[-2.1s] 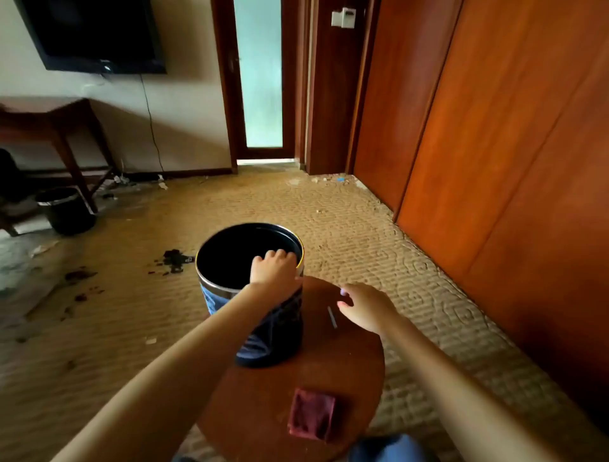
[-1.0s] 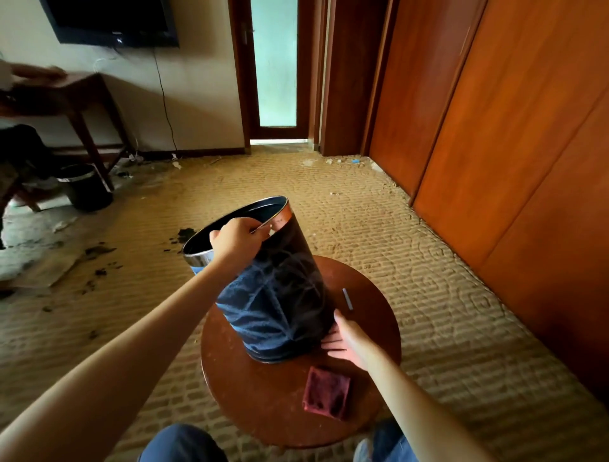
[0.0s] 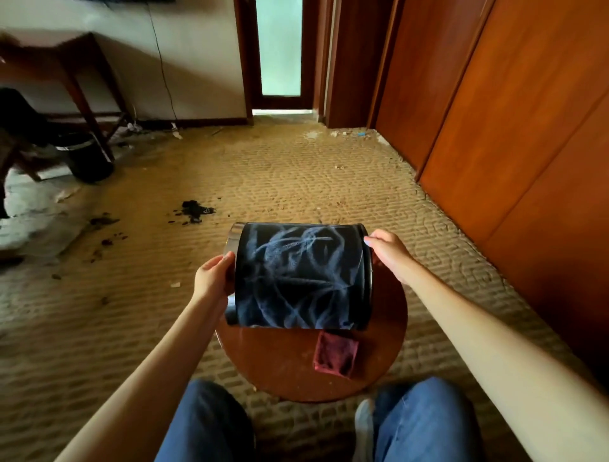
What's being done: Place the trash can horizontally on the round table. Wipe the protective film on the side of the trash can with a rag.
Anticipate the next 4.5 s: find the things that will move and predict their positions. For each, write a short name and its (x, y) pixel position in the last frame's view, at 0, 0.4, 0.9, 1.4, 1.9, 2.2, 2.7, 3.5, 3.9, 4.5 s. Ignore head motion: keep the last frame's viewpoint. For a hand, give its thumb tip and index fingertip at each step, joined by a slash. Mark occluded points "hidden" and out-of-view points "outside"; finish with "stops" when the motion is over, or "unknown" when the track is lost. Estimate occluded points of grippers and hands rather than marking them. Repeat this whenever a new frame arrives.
black trash can with chalk marks: (299, 276) (294, 280) (296, 281) (296, 283) (297, 289) (297, 290) (314, 295) (321, 295) stops
dark red rag: (335, 354) (335, 354) (327, 348) (320, 360) (330, 321) (373, 259) (385, 260) (260, 281) (262, 289) (261, 280)
left hand: (234, 253)/(237, 261) (232, 261)/(238, 268) (232, 260)/(238, 268) (231, 263)/(237, 270) (229, 278)/(235, 283) (231, 276)/(236, 285) (249, 286)/(253, 293) (249, 284)/(245, 254) (246, 278)/(246, 253) (246, 279)/(247, 259)
right hand: (365, 238)/(371, 246) (359, 279)/(358, 286) (318, 347)/(327, 331) (320, 381)/(314, 365) (330, 307)/(330, 299) (367, 263)/(367, 256) (379, 262)/(379, 256) (265, 289)/(260, 269) (270, 307)/(266, 296) (274, 305)/(268, 294)

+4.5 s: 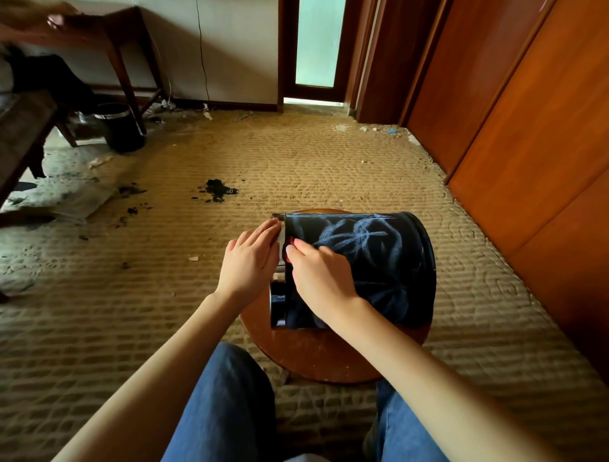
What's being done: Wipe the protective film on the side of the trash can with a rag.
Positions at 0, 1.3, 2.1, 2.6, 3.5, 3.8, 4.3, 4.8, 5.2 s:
dark red rag: (292, 247) (295, 246) (294, 243) (300, 242) (314, 234) (319, 232) (322, 234) (323, 243) (304, 251)
right hand: (304, 274)/(298, 262) (302, 280)/(299, 269) (297, 276)/(296, 273) (314, 265)/(307, 254) (322, 266)/(321, 251) (330, 240)/(321, 230) (333, 272)/(332, 256) (329, 284)/(325, 277) (307, 264)/(295, 243)

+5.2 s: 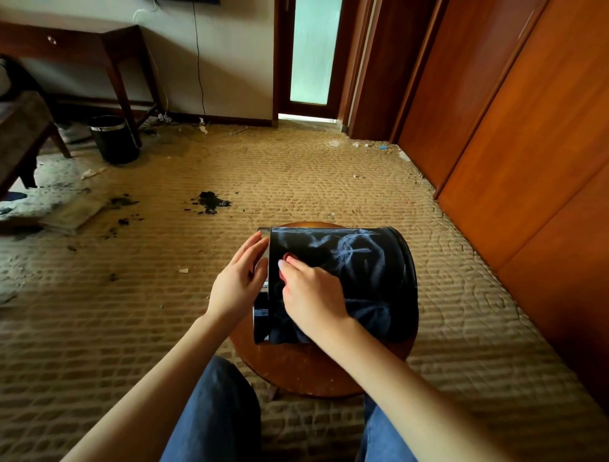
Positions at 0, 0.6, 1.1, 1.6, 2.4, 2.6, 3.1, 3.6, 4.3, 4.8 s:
dark red rag: (287, 263) (310, 257) (313, 258) (310, 258) (322, 259) (284, 265) (322, 260) (336, 260) (310, 265) (334, 254)
right hand: (290, 276)/(279, 255) (316, 261)/(305, 253) (316, 262)/(311, 254) (309, 270)/(307, 265) (325, 268)/(320, 265) (286, 275)/(279, 265) (327, 267)/(316, 258) (339, 266)/(331, 254) (314, 271)/(304, 260) (337, 262)/(328, 256)

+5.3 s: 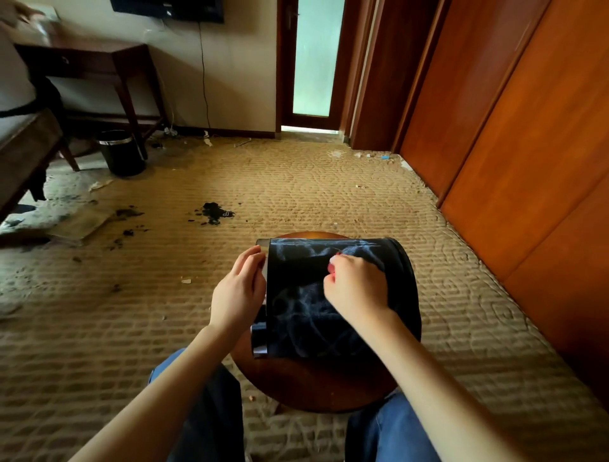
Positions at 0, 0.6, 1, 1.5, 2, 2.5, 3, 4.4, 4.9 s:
dark red rag: (332, 267) (307, 270) (322, 269) (349, 267) (373, 267) (335, 271) (369, 275) (390, 258) (369, 270)
right hand: (335, 270)/(331, 267) (310, 283)/(303, 275) (323, 279)/(319, 270) (353, 272)/(344, 260) (381, 270)/(374, 264) (336, 283)/(332, 277) (376, 281)/(364, 266) (397, 258)/(380, 252) (374, 272)/(357, 269)

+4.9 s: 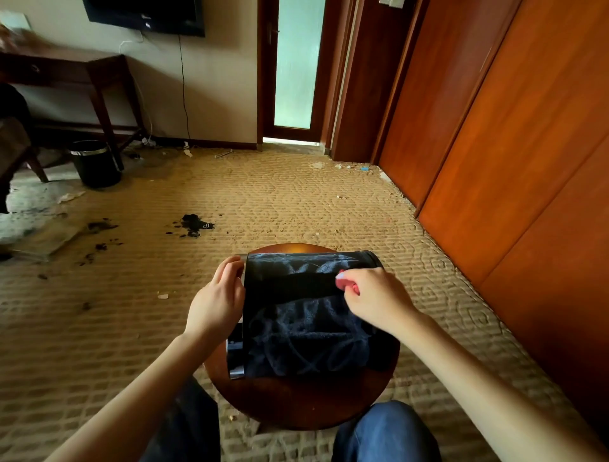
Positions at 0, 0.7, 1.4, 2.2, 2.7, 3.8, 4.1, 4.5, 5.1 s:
dark red rag: (346, 283) (346, 281) (352, 280) (347, 280) (327, 283) (328, 287) (292, 297) (312, 288) (365, 289)
left hand: (240, 274)/(241, 260) (240, 279)/(241, 261) (239, 281)/(242, 264) (238, 281)/(241, 264) (240, 279)/(243, 262) (239, 285)/(242, 266) (238, 289)/(244, 266) (237, 286)/(242, 265) (234, 291)/(243, 267)
right hand: (351, 284)/(334, 282) (348, 283)/(334, 277) (354, 284)/(341, 277) (353, 281)/(339, 277) (330, 288)/(322, 281) (328, 290)/(324, 287) (298, 306)/(284, 294) (313, 303)/(309, 293) (366, 297)/(361, 287)

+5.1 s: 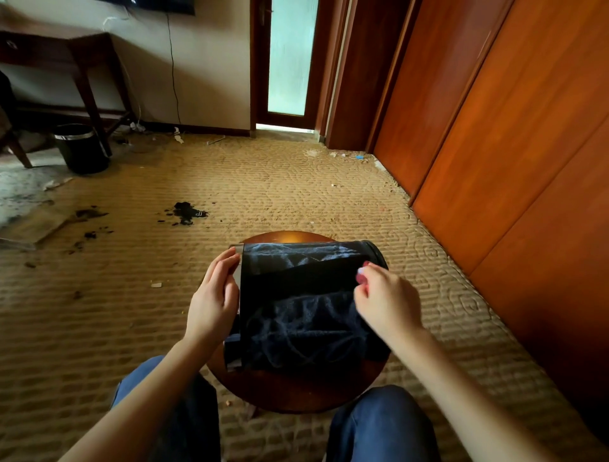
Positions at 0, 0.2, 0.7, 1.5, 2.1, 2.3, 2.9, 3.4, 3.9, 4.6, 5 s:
dark red rag: (364, 275) (268, 279) (369, 276) (336, 276) (374, 272) (289, 278) (357, 274) (332, 272) (236, 283) (422, 268) (419, 255)
right hand: (364, 282)/(359, 273) (266, 292)/(264, 278) (370, 281)/(362, 271) (336, 281)/(328, 268) (373, 278)/(364, 270) (289, 279)/(283, 270) (356, 275)/(347, 270) (332, 276)/(321, 270) (235, 284)/(236, 280) (429, 262)/(426, 245) (422, 246)/(421, 238)

